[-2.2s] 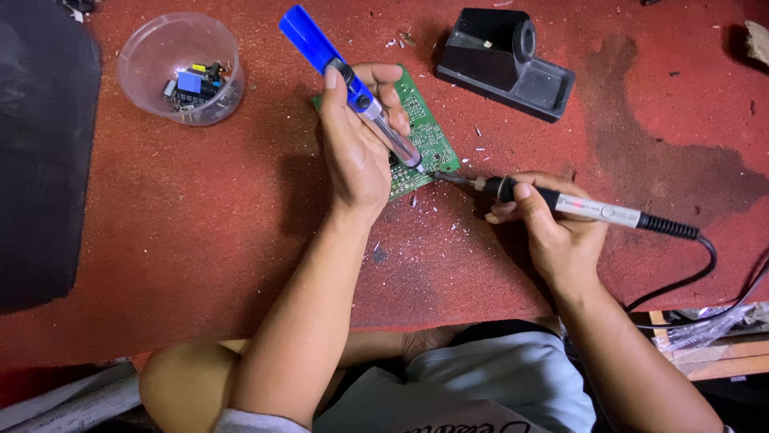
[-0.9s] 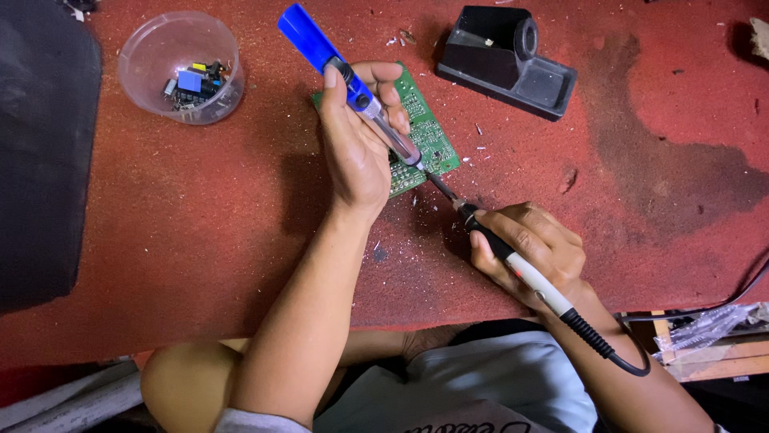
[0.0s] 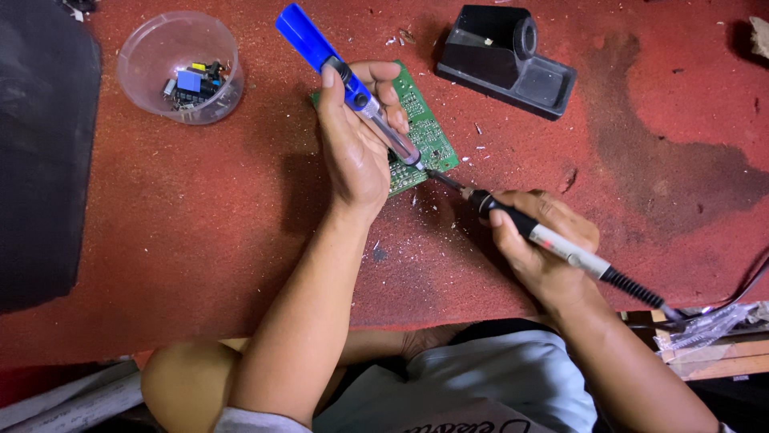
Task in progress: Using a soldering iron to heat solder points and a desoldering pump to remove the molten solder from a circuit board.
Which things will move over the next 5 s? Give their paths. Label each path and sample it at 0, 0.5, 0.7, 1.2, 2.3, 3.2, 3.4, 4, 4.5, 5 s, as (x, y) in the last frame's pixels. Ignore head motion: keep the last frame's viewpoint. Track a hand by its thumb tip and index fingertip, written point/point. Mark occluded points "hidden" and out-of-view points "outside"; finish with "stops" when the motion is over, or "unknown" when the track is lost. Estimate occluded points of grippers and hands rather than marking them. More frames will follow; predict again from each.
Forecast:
blue and silver desoldering pump: (358, 99) (370, 102) (394, 106) (355, 97) (354, 98) (335, 111) (341, 106) (348, 103) stops
black and white soldering iron: (532, 230) (555, 210) (588, 205) (560, 213) (513, 246) (519, 241) (534, 228) (548, 213) (558, 186) (559, 184)
left hand: (326, 73)/(391, 72) (342, 79)/(403, 75) (418, 101)/(425, 74) (355, 75)/(373, 54) (333, 69)/(376, 67) (302, 72)/(330, 36) (304, 72)/(351, 48) (315, 72)/(367, 62) stops
right hand: (494, 213)/(499, 202) (518, 194)/(515, 185) (556, 179)/(549, 174) (522, 195)/(521, 186) (478, 227)/(487, 211) (482, 220)/(490, 207) (496, 210)/(502, 198) (511, 196)/(508, 185) (524, 168)/(513, 168) (526, 166)/(514, 168)

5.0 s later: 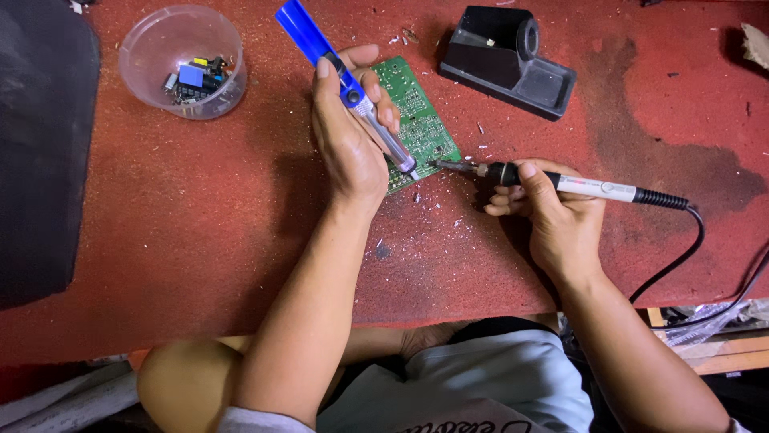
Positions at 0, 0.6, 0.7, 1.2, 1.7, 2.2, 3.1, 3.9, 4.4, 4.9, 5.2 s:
blue and silver desoldering pump: (353, 96) (353, 94) (353, 95) (354, 95) (353, 95) (353, 97) (353, 93) (460, 98) (332, 110) stops
black and white soldering iron: (558, 183) (548, 207) (535, 223) (515, 244) (507, 249) (511, 250) (554, 198) (583, 200) (562, 205) stops
left hand: (321, 66)/(371, 59) (322, 66)/(370, 58) (322, 68)/(369, 58) (325, 66)/(371, 58) (322, 67)/(369, 59) (323, 69)/(371, 60) (314, 73)/(366, 53) (478, 106)/(467, 68) (246, 66)/(343, 116) (302, 70)/(307, 27) (291, 78)/(309, 61)
right hand: (526, 165)/(514, 167) (510, 191)/(505, 183) (496, 209)/(504, 195) (479, 223)/(487, 205) (473, 227)/(480, 210) (476, 228)/(484, 212) (518, 184)/(511, 176) (548, 178)/(545, 167) (525, 188)/(519, 178) stops

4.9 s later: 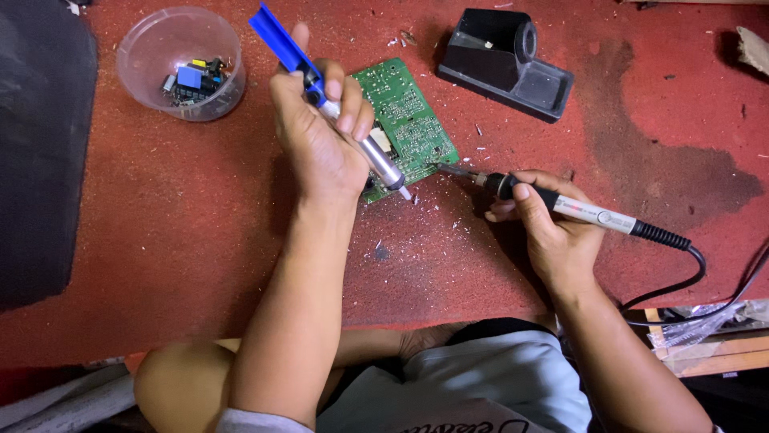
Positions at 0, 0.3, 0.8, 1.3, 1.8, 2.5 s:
blue and silver desoldering pump: (328, 107) (330, 111) (325, 117) (320, 117) (317, 113) (340, 89)
left hand: (299, 69)/(304, 27) (288, 78)/(306, 61) (306, 89)/(306, 85) (305, 93)/(301, 86) (287, 91)/(295, 83) (305, 75)/(319, 42)

